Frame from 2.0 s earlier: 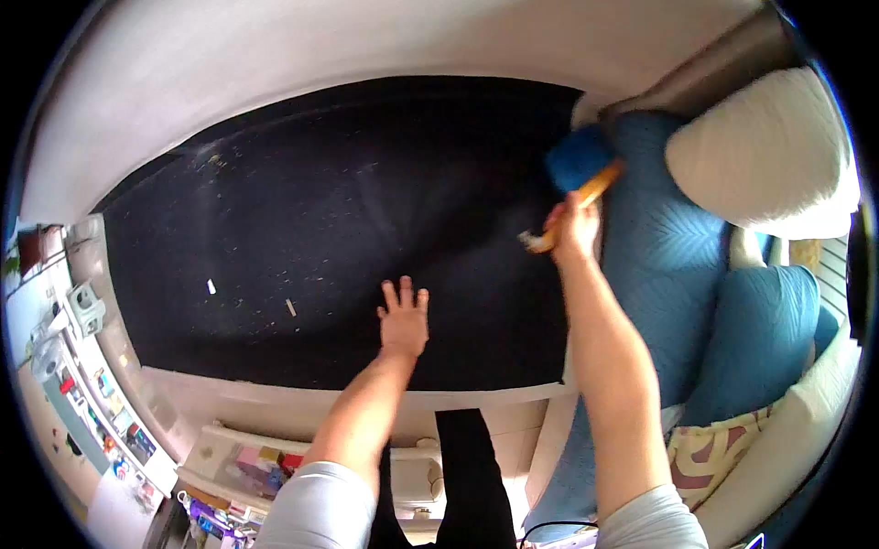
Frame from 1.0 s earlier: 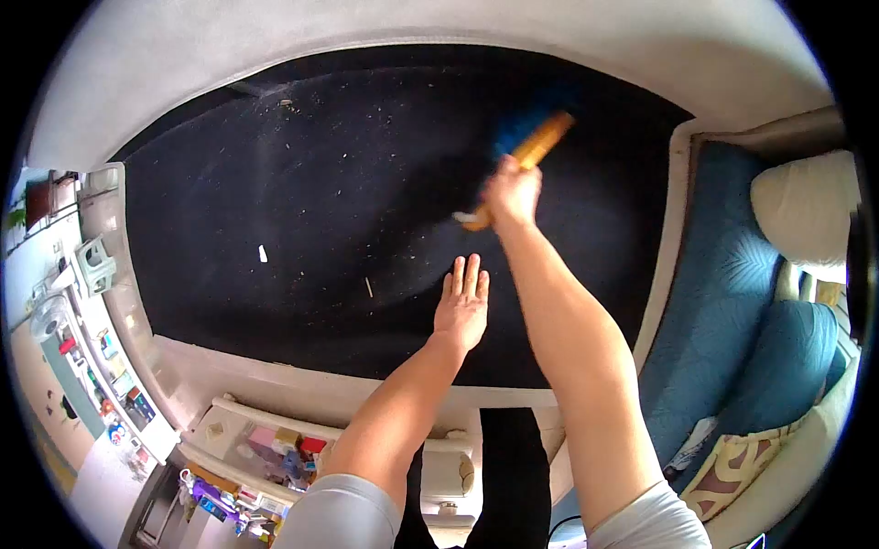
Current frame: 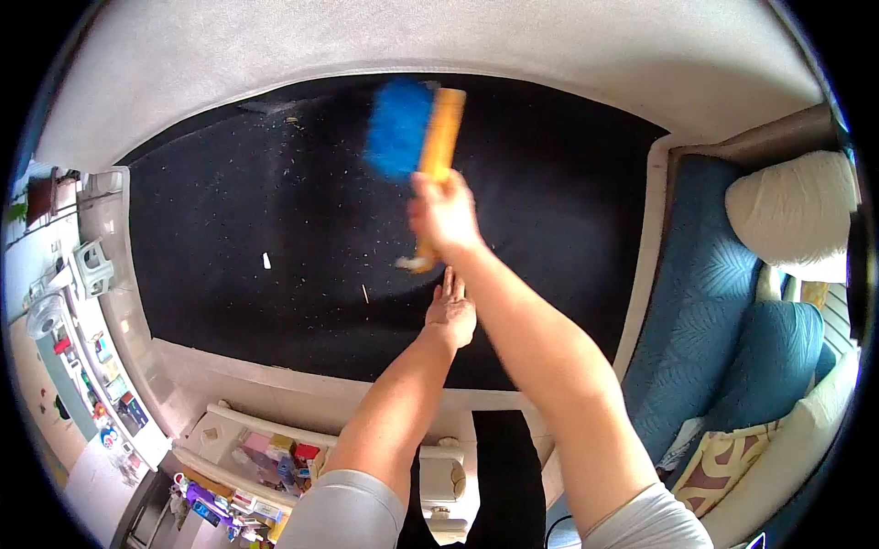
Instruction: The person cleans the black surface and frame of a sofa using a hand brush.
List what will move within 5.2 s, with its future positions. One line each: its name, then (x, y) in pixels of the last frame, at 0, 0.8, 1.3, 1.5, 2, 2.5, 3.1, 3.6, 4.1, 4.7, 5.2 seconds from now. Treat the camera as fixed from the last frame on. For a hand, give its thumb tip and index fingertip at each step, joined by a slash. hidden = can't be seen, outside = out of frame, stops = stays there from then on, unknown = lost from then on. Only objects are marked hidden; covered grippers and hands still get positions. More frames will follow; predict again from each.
blue hand brush with wooden handle: (429, 148) (560, 235) (517, 254) (527, 285) (552, 305) (463, 318) (430, 340) (427, 376) (573, 398) (376, 385) (294, 370)
left hand: (467, 314)/(470, 277) (466, 333)/(475, 297) (446, 377)/(449, 343) (430, 384)/(436, 352) (409, 414)/(415, 382) (389, 417)/(401, 392) (379, 418)/(389, 393) (382, 433)/(391, 405) (444, 431)/(436, 397) (411, 434)/(415, 409) (373, 443)/(374, 419)
right hand: (413, 174)/(424, 176) (538, 259)/(536, 268) (502, 291)/(498, 302) (508, 318)/(504, 327) (514, 330)/(506, 337) (445, 356)/(443, 363) (424, 382)/(425, 386) (443, 411)/(450, 410) (593, 399)/(604, 387) (403, 391)/(419, 377) (309, 371)/(320, 356)

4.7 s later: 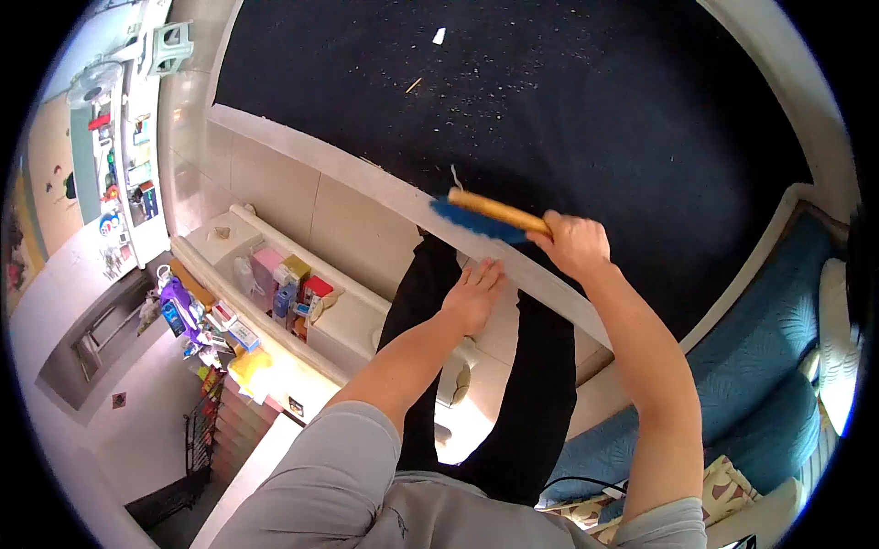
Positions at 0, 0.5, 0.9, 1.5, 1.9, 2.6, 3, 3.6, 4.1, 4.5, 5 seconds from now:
blue hand brush with wooden handle: (500, 217) (404, 159) (381, 172) (378, 145) (461, 198) (568, 278) (545, 232) (652, 321) (676, 350) (669, 337) (609, 274)
left hand: (482, 302)/(502, 276) (431, 295)/(446, 267) (408, 283)/(421, 258) (397, 252)/(408, 226) (406, 233)/(418, 209) (472, 272)/(487, 238) (476, 260)/(485, 236) (569, 310)/(582, 292) (569, 313)/(585, 299) (555, 326)/(580, 301) (548, 332)/(571, 303)
right hand: (531, 238)/(552, 233) (429, 164)/(451, 155) (401, 172)/(423, 162) (399, 150)/(423, 142) (486, 215)/(512, 212) (591, 305)/(604, 306) (568, 252)/(582, 249) (667, 338)/(675, 338) (689, 361)/(697, 358) (684, 353)/(693, 350) (626, 297)/(635, 296)

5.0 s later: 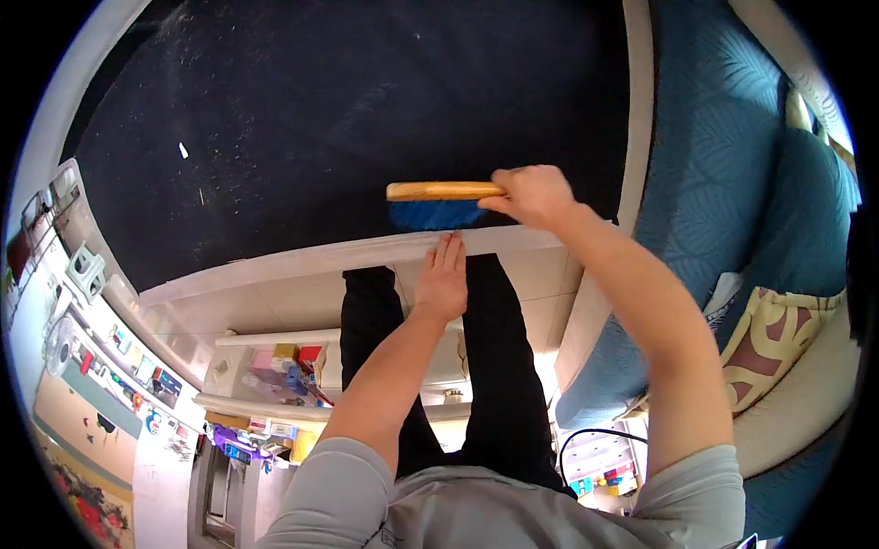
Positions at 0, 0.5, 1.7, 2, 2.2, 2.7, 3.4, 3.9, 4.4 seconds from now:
blue hand brush with wooden handle: (448, 198) (424, 214) (406, 188) (293, 195) (410, 87) (296, 93) outside outside outside
left hand: (456, 283)/(458, 241) (373, 289)/(368, 246) (340, 288)/(337, 244) (345, 289)/(340, 249) (339, 253)/(339, 217) (358, 175)/(349, 143) (348, 139)/(332, 71) stops
right hand: (483, 205)/(502, 192) (446, 220)/(469, 205) (385, 241)/(390, 245) (300, 245)/(320, 251) (392, 142)/(396, 164) (298, 142)/(323, 139) outside/(498, 17) outside outside

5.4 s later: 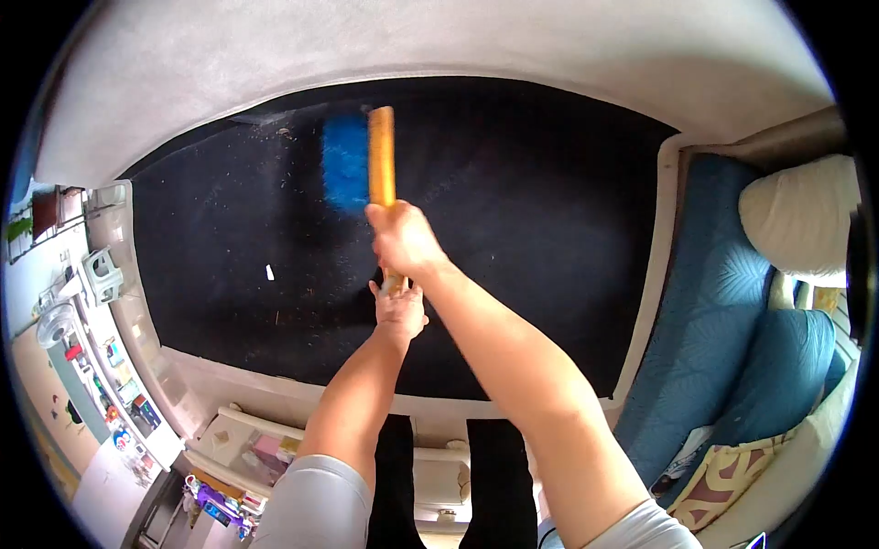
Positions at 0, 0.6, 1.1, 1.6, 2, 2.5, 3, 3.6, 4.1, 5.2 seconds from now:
blue hand brush with wooden handle: (369, 170) (523, 233) (559, 284) (309, 280) (445, 268) (423, 299) (404, 322) (422, 351) (424, 367) (580, 393)
left hand: (424, 313)/(420, 267) (424, 317)/(422, 262) (399, 383)/(401, 348) (324, 419)/(326, 391) (329, 420)/(332, 389) (330, 421)/(333, 388) (325, 420)/(332, 388) (326, 419)/(332, 388) (326, 421)/(333, 389) (392, 418)/(403, 395)
right hand: (370, 209)/(378, 224) (498, 267)/(494, 281) (534, 313)/(530, 317) (309, 316)/(325, 320) (420, 301)/(429, 310) (405, 337)/(411, 340) (381, 351)/(386, 357) (400, 375)/(407, 380) (406, 394)/(415, 395) (551, 396)/(555, 398)

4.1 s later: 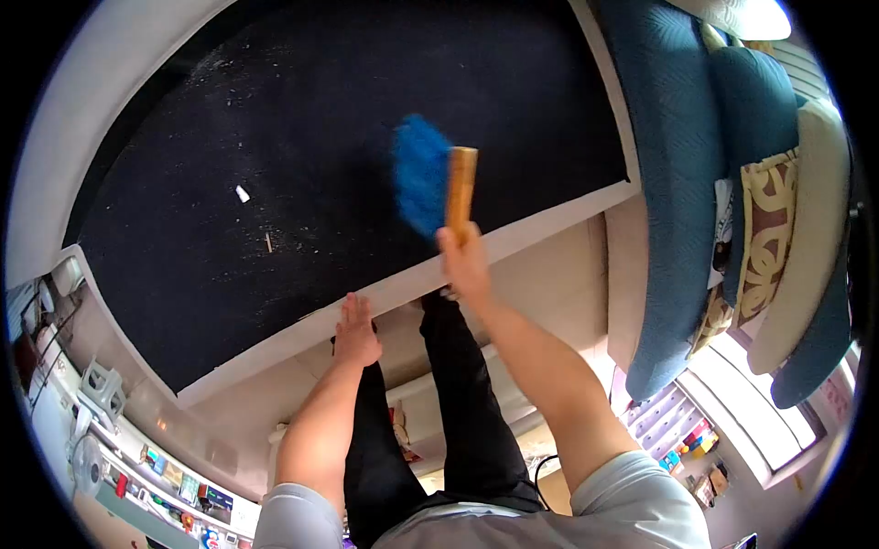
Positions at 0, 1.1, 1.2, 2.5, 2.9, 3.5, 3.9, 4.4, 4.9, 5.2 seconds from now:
blue hand brush with wooden handle: (446, 192) (600, 178) (588, 189) (504, 244) (642, 180) (626, 74) (641, 196) (615, 105) (613, 68) (613, 69)
left hand: (373, 341)/(362, 299) (440, 285)/(438, 253) (436, 281)/(436, 254) (418, 298)/(410, 267) (474, 209)/(472, 166) (523, 175)/(512, 130) stops
right hand: (443, 230)/(452, 233) (577, 190)/(581, 195) (558, 206)/(563, 213) (503, 271)/(489, 283) (628, 201)/(625, 207) (637, 96)/(638, 104) (664, 213)/(664, 213) (635, 137)/(640, 141) (635, 107)/(635, 89) (631, 102)/(632, 98)

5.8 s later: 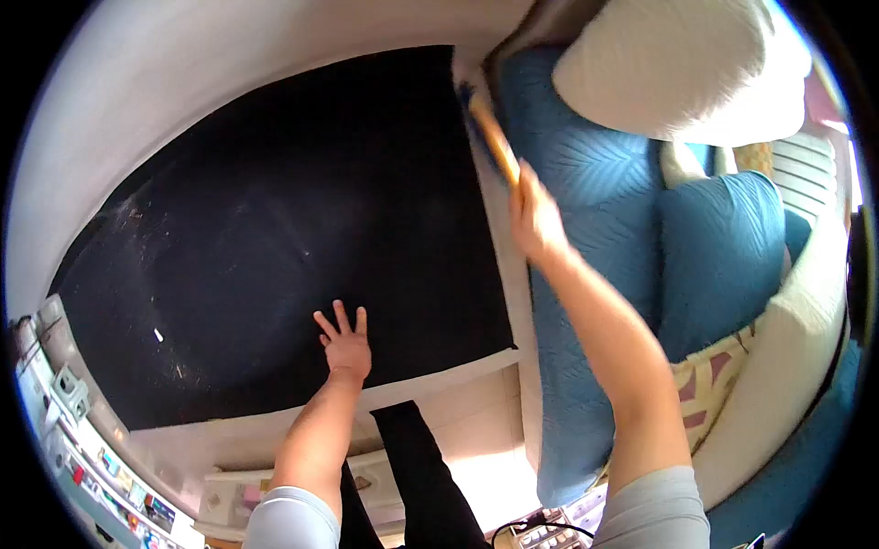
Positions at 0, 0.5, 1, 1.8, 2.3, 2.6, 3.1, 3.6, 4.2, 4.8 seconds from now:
blue hand brush with wooden handle: (493, 137) (448, 142) (284, 176) (207, 204) (183, 213) (188, 227) (151, 295) (194, 315) (218, 308) (240, 271)
left hand: (355, 345)/(360, 309) (350, 344)/(358, 309) (354, 349)/(357, 307) (360, 349)/(360, 316) (260, 370)/(237, 334) (245, 368)/(238, 334) (259, 367)/(250, 339) (260, 449)/(258, 427) stops
right hand: (517, 191)/(521, 164) (455, 190)/(467, 169) (330, 201)/(322, 177) (212, 219)/(218, 235) (180, 220)/(188, 242) (193, 260)/(207, 264) (158, 317)/(171, 324) (201, 348)/(219, 353) (221, 342)/(235, 352) (241, 304)/(253, 310)

